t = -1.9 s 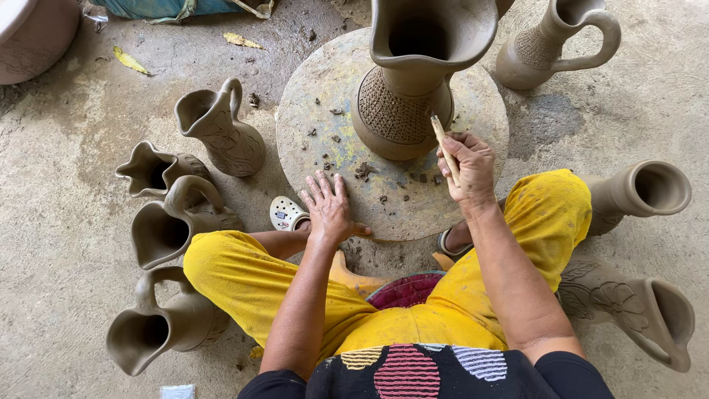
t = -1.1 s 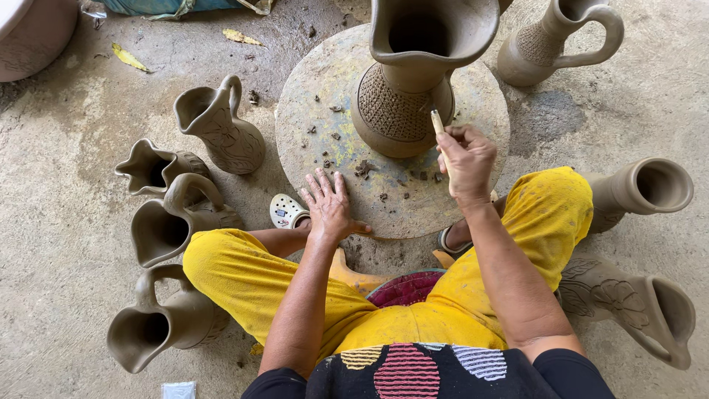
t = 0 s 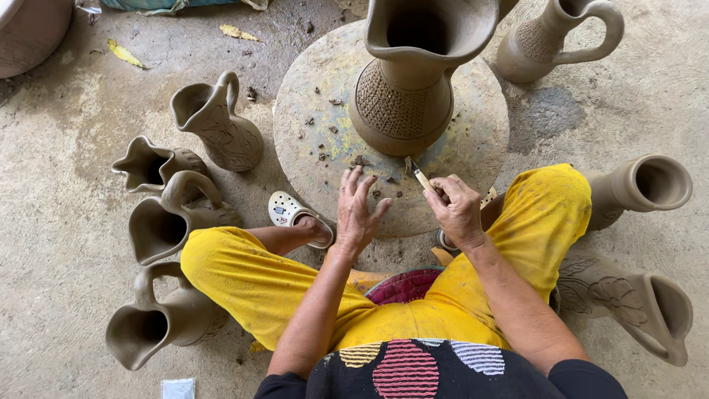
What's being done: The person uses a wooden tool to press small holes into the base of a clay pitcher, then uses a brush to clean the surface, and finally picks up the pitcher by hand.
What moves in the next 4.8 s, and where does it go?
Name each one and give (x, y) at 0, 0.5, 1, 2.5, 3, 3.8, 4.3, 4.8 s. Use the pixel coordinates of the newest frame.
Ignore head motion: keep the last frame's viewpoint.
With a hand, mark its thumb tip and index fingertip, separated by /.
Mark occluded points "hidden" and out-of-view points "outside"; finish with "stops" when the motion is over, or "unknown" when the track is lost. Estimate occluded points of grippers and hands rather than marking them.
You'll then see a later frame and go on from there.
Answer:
wooden-handled carving tool: (423, 181) (405, 207) (425, 191) (437, 168) (439, 166) (434, 149) (435, 145) (436, 142)
left hand: (391, 201)/(372, 176) (390, 191)/(387, 192) (352, 179)/(352, 186) (372, 217)/(339, 170) stops
right hand: (428, 191)/(432, 186) (411, 218)/(410, 210) (433, 202)/(433, 200) (440, 165)/(439, 167) (444, 163)/(442, 163) (435, 159)/(439, 158) (438, 154)/(440, 154) (439, 150)/(441, 151)

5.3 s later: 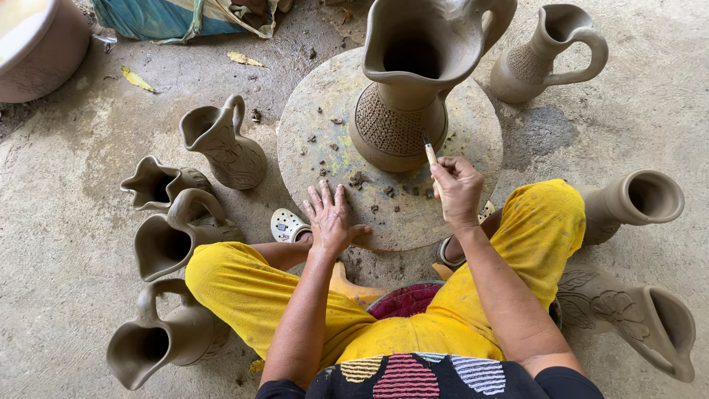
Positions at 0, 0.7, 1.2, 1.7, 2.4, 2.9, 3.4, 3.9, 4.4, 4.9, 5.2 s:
wooden-handled carving tool: (431, 157) (432, 154) (433, 151) (434, 150) (433, 147) (434, 145) (447, 160) (392, 217) (397, 221) (437, 177) (436, 175)
left hand: (369, 233)/(337, 184) (367, 232)/(337, 184) (366, 232)/(335, 183) (364, 232)/(335, 183) (361, 232)/(333, 182) (360, 232)/(334, 182) (358, 232)/(332, 180) (383, 218)/(377, 202) (373, 201)/(373, 209) (360, 234)/(327, 185) (358, 234)/(326, 185)
right hand: (434, 165)/(434, 165) (436, 161)/(438, 160) (436, 160)/(439, 157) (436, 158)/(438, 156) (437, 155)/(437, 154) (436, 153)/(438, 152) (451, 146)/(447, 148) (398, 227)/(400, 221) (405, 231)/(407, 224) (442, 190)/(445, 179) (441, 186)/(444, 177)

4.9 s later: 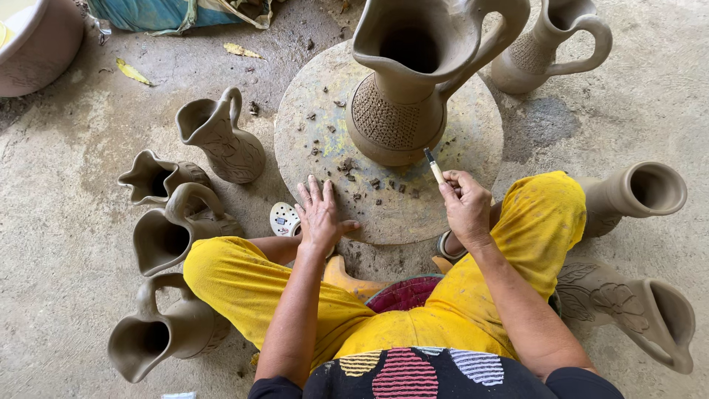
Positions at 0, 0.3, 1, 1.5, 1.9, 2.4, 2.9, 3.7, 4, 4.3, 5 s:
wooden-handled carving tool: (435, 171) (434, 168) (432, 166) (432, 165) (433, 162) (432, 157) (431, 154) (439, 167) (433, 153) (439, 160) (434, 151)
right hand: (441, 183)/(444, 173) (440, 180)/(443, 171) (437, 178)/(437, 172) (436, 174)/(436, 169) (436, 172)/(439, 167) (435, 168)/(440, 162) (436, 163)/(438, 159) (438, 158)/(437, 155) (434, 157)/(438, 153) (437, 157)/(437, 153) (435, 152)/(435, 151)

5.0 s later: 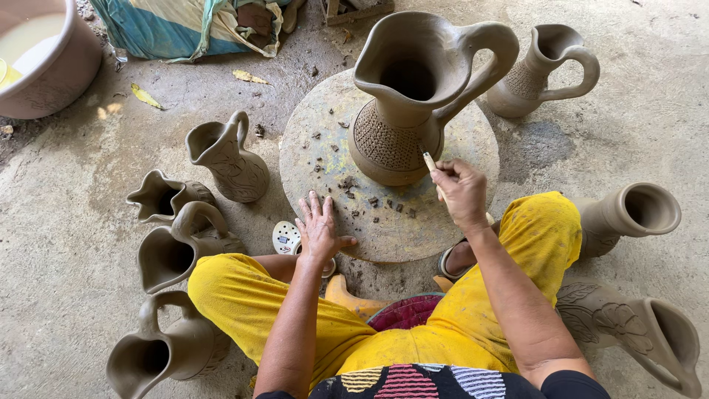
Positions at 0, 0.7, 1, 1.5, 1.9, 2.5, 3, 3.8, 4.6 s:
wooden-handled carving tool: (432, 168) (430, 161) (443, 172) (425, 192) (423, 191) (423, 192) (423, 192) (427, 197) (422, 176)
right hand: (433, 170)/(433, 169) (435, 168)/(437, 163) (441, 164)/(440, 161) (427, 201)/(430, 196) (425, 199)/(428, 195) (424, 198)/(427, 194) (424, 196)/(424, 193) (426, 190)/(425, 186) (423, 182)/(427, 179)

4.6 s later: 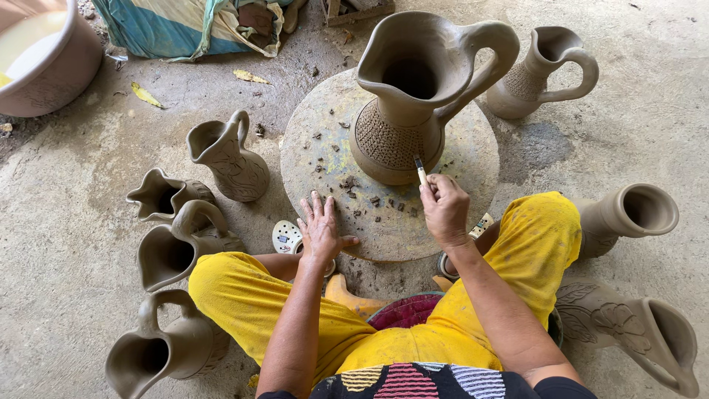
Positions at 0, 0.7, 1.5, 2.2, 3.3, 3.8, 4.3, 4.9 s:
wooden-handled carving tool: (422, 177) (423, 173) (434, 187) (431, 188) (430, 187) (430, 186) (434, 194) (429, 179)
left hand: (358, 245)/(328, 197) (357, 245)/(329, 196) (372, 252)/(339, 198) (368, 252)/(335, 194) stops
right hand: (423, 183)/(427, 180) (424, 181)/(428, 178) (439, 196)/(439, 184) (436, 198)/(437, 186) (432, 194)/(432, 184) (431, 190)/(431, 181) stops

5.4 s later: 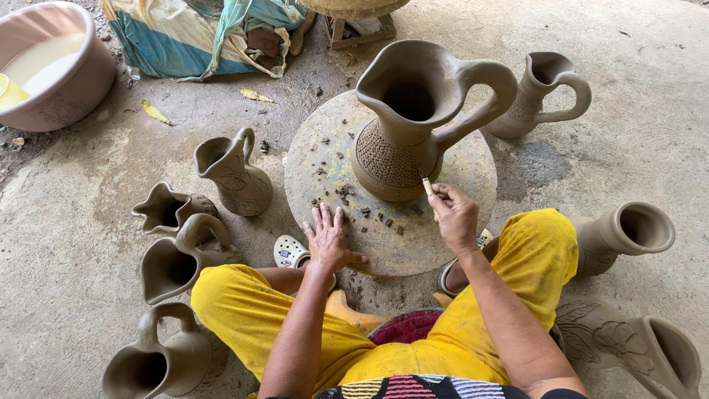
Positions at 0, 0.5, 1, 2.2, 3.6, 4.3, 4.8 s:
left hand: (366, 264)/(336, 207) (365, 265)/(336, 208) (365, 265)/(336, 207) (362, 262)/(333, 205) (377, 236)/(350, 207) (384, 238)/(354, 211) (387, 238)/(356, 213)

